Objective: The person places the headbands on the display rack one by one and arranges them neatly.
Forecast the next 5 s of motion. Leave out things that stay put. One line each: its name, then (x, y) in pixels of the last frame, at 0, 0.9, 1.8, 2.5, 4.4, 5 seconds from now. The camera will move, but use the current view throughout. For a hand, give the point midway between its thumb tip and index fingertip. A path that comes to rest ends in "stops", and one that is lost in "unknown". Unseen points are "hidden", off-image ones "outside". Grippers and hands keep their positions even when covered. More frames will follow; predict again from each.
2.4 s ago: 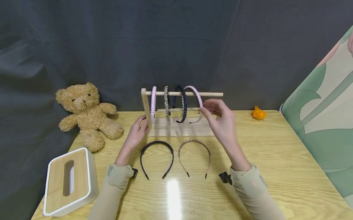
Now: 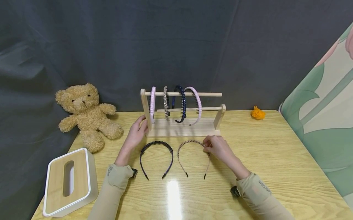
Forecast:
thin pinkish-brown beaded headband: (193, 141) (194, 142) (196, 135) (200, 128) (239, 98) (238, 82)
right hand: (208, 148) (208, 147) (211, 140) (218, 135) (248, 122) (245, 106)

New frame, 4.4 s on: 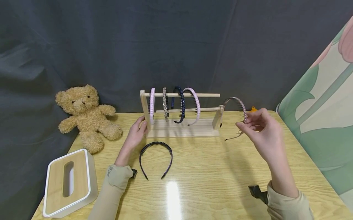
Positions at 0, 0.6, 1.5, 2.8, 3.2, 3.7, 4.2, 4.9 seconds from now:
thin pinkish-brown beaded headband: (236, 98) (235, 83) (219, 76) (203, 91) (204, 92) stops
right hand: (246, 122) (243, 106) (227, 98) (209, 106) (210, 106) (210, 105) (177, 129) (171, 146)

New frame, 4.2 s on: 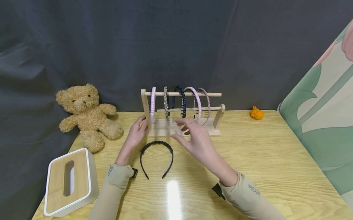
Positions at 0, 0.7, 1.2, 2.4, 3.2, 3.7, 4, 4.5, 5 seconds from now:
dark navy beaded headband: (157, 142) (157, 142) (157, 142) (158, 141) (166, 132) (178, 124) (186, 119) (200, 109) (225, 99)
right hand: (178, 128) (172, 145) (173, 152) (172, 146) (182, 138) (196, 132) (205, 127) (220, 123) (247, 117)

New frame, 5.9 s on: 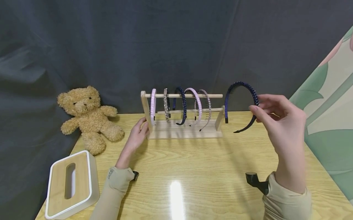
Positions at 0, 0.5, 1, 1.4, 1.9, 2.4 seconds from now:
dark navy beaded headband: (244, 84) (232, 79) (221, 78) (215, 79) (211, 91) hidden
right hand: (257, 104) (242, 96) (229, 93) (222, 94) (218, 104) unknown

